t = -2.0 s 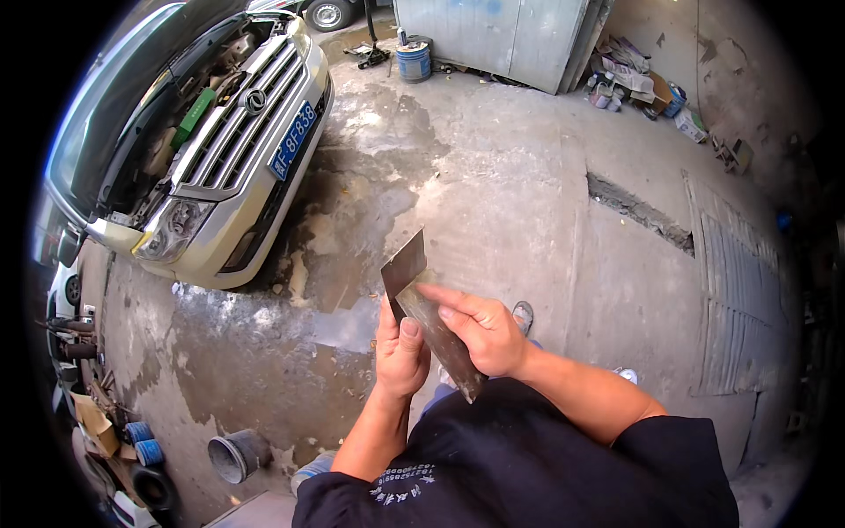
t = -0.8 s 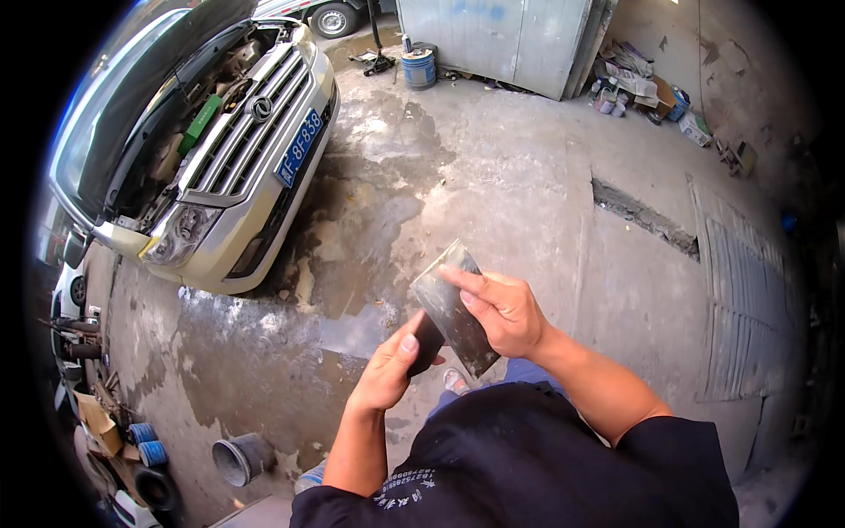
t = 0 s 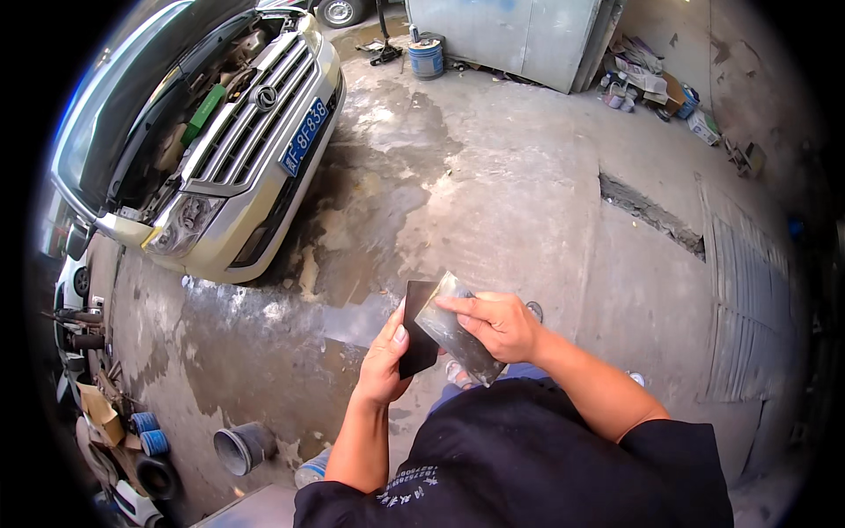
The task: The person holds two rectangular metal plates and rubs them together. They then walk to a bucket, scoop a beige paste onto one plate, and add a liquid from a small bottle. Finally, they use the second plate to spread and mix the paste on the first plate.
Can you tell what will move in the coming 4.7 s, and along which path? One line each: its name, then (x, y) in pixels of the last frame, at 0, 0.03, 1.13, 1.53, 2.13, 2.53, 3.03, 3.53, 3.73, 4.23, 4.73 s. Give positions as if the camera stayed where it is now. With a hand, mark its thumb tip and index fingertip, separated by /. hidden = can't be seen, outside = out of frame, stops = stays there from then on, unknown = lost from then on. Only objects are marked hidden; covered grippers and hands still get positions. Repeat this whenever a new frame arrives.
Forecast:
dark clean metal scraper plate: (419, 330) (418, 333) (426, 332) (413, 325) (410, 338) (391, 306) (399, 301) (394, 296) (420, 313) (375, 282) (378, 274)
putty-stained steel scraper plate: (461, 330) (459, 326) (452, 325) (447, 336) (465, 326) (443, 353) (443, 344) (446, 337) (467, 276) (442, 354) (440, 362)
left hand: (399, 322)/(416, 288) (404, 326)/(421, 293) (411, 326)/(415, 291) (396, 320)/(410, 286) (403, 330)/(427, 307) (371, 307)/(392, 276) (384, 309)/(387, 281) (385, 301)/(387, 269) (397, 307)/(397, 274) (378, 305)/(357, 271) (375, 299)/(358, 263)
right hand: (467, 318)/(445, 300) (467, 312)/(445, 294) (452, 308)/(434, 284) (457, 318)/(438, 293) (467, 314)/(442, 301) (448, 341)/(429, 318) (445, 320)/(426, 299) (450, 323)/(432, 304) (471, 266)/(454, 244) (441, 325)/(419, 309) (443, 324)/(424, 303)

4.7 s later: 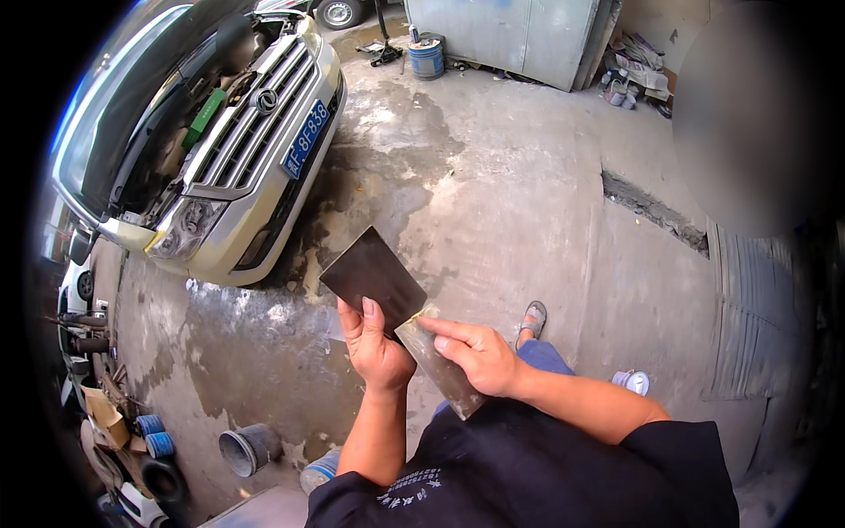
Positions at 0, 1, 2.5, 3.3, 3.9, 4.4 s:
dark clean metal scraper plate: (375, 280) (401, 292) (423, 300) (420, 306) stops
putty-stained steel scraper plate: (440, 366) (456, 316) (451, 365) (453, 374) (452, 370) (451, 380)
left hand: (373, 305)/(355, 270) (388, 298)/(388, 266) (395, 287)/(432, 289) (404, 287)/(431, 285) stops
right hand: (442, 328)/(422, 307) (456, 307)/(437, 289) (448, 344)/(424, 329) (452, 348)/(428, 335) (450, 344)/(429, 330) (449, 352)/(428, 336)

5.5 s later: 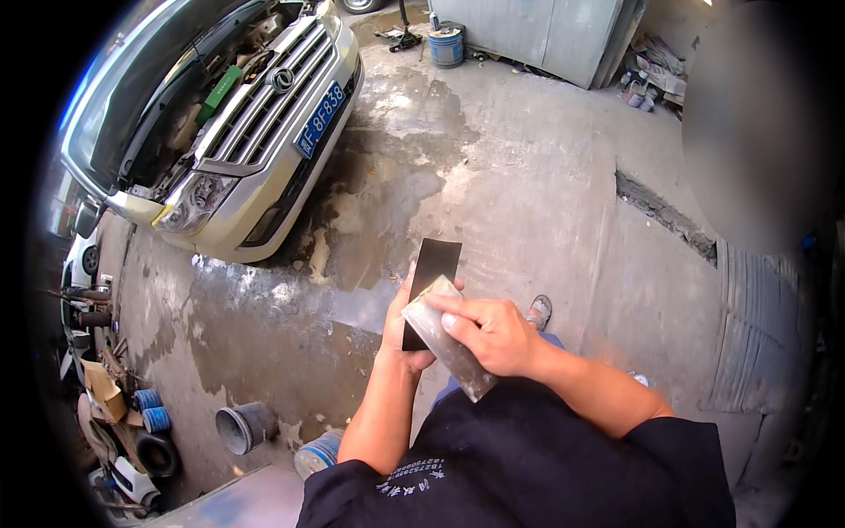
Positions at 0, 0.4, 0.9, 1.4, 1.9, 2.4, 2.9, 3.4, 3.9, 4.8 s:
dark clean metal scraper plate: (430, 284) (425, 306) (426, 296) (466, 321) (468, 321) (456, 309) (400, 293) (435, 305) (437, 307) (446, 307)
putty-stained steel scraper plate: (450, 339) (483, 319) (488, 292) (527, 308) (475, 277) (476, 265) (494, 302) (496, 293) (489, 328) (503, 306)
left hand: (408, 271)/(446, 267) (400, 278)/(437, 270) (433, 303)/(448, 294) (465, 332)/(452, 275) (459, 324)/(454, 293) (448, 317)/(438, 287) (397, 285)/(379, 265) (427, 298)/(420, 273) (430, 303)/(430, 278) (442, 317)/(449, 297)
right hand: (452, 313)/(434, 292) (485, 307)/(466, 285) (493, 286)/(468, 260) (522, 294)/(486, 279) (475, 289)/(481, 281) (473, 266)/(483, 273) (489, 289)/(497, 297) (488, 283)/(494, 276) (483, 313)/(495, 303) (507, 293)/(504, 278)

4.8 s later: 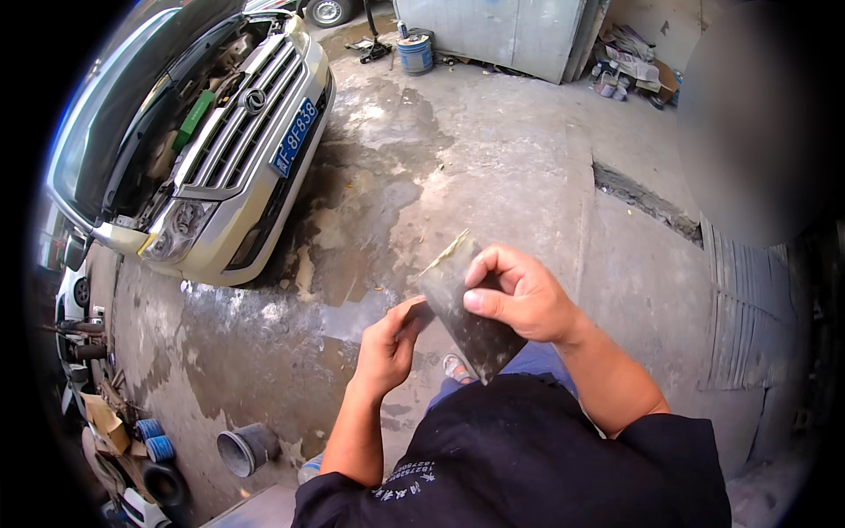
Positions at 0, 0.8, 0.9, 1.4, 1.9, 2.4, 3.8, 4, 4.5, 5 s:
dark clean metal scraper plate: (420, 314) (400, 320) (405, 318) (424, 325) (402, 317) (412, 310) (422, 305) (414, 309) (433, 305) (460, 315)
putty-stained steel scraper plate: (471, 309) (477, 298) (475, 308) (462, 287) (473, 283) (455, 319) (510, 261) (506, 283) (483, 302) (494, 320)
left hand: (418, 324)/(423, 304) (393, 309)/(393, 296) (391, 305)/(391, 293) (413, 310)/(414, 298) (395, 309)/(391, 293) (417, 305)/(399, 286) (425, 300)/(414, 278) (407, 296)/(407, 282) (434, 296)/(422, 282) (461, 313)/(453, 299)
right hand: (474, 296)/(471, 280) (468, 292)/(479, 294) (463, 298)/(476, 300) (460, 277)/(468, 281) (478, 281)/(477, 255) (471, 324)/(449, 310) (511, 257)/(512, 238) (507, 278)/(511, 263) (480, 311)/(476, 277) (485, 322)/(475, 299)

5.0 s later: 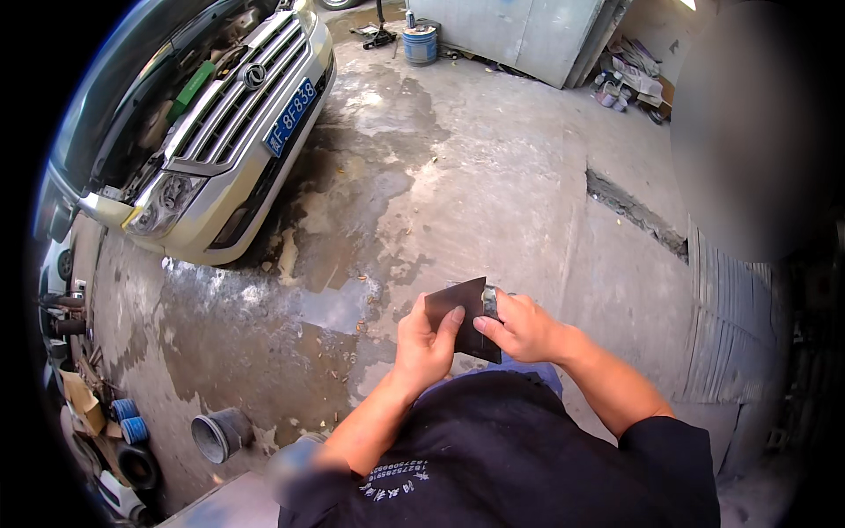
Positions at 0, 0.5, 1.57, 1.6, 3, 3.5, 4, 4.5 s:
dark clean metal scraper plate: (457, 314) (443, 304) (476, 266) (481, 267) (448, 286) (469, 286) (488, 279) (499, 273)
putty-stained steel scraper plate: (490, 321) (481, 312) (493, 307) (496, 308) (507, 277) (516, 288) (512, 287) (504, 314)
left hand: (458, 313)/(451, 297) (451, 303)/(442, 289) (471, 270)/(464, 259) (469, 269)/(463, 258) (462, 282)/(457, 265) (474, 277)/(472, 265) (483, 278)/(483, 268) (489, 278)/(491, 266)
right hand: (481, 323)/(471, 298) (478, 316)/(470, 281) (497, 302)/(492, 286) (496, 300)/(491, 285) (491, 296)/(486, 277) (504, 295)/(497, 271) (511, 297)/(505, 274) (509, 302)/(499, 281)

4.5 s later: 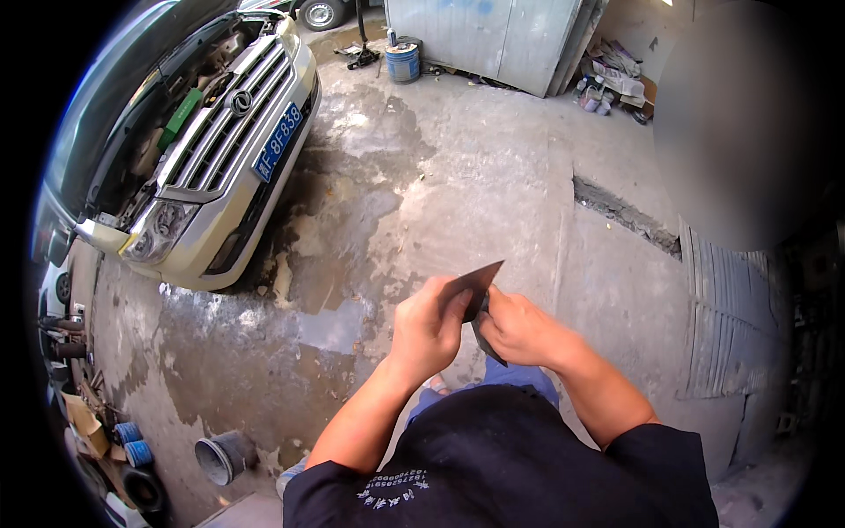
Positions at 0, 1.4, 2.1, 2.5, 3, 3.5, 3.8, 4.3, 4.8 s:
dark clean metal scraper plate: (473, 289) (409, 293) (417, 343) (420, 360) (421, 358) (422, 363) (414, 343) (406, 332) (434, 323)
putty-stained steel scraper plate: (485, 327) (498, 325) (482, 313) (488, 298) (455, 311) (447, 321) (430, 303) (410, 282) (383, 314)
left hand: (463, 294)/(464, 283) (419, 287)/(413, 264) (428, 287)/(429, 291) (440, 312)/(434, 322) (439, 309)/(437, 295) (430, 310)/(433, 304) (408, 293)/(415, 295) (387, 287)/(395, 290) (347, 297)/(376, 284)
right hand: (488, 316)/(477, 296) (490, 306)/(501, 306) (474, 304)/(487, 297) (482, 287)/(495, 282) (462, 287)/(468, 294) (449, 272)/(453, 259) (468, 275)/(471, 273) (424, 352)/(420, 324) (440, 322)/(435, 303)

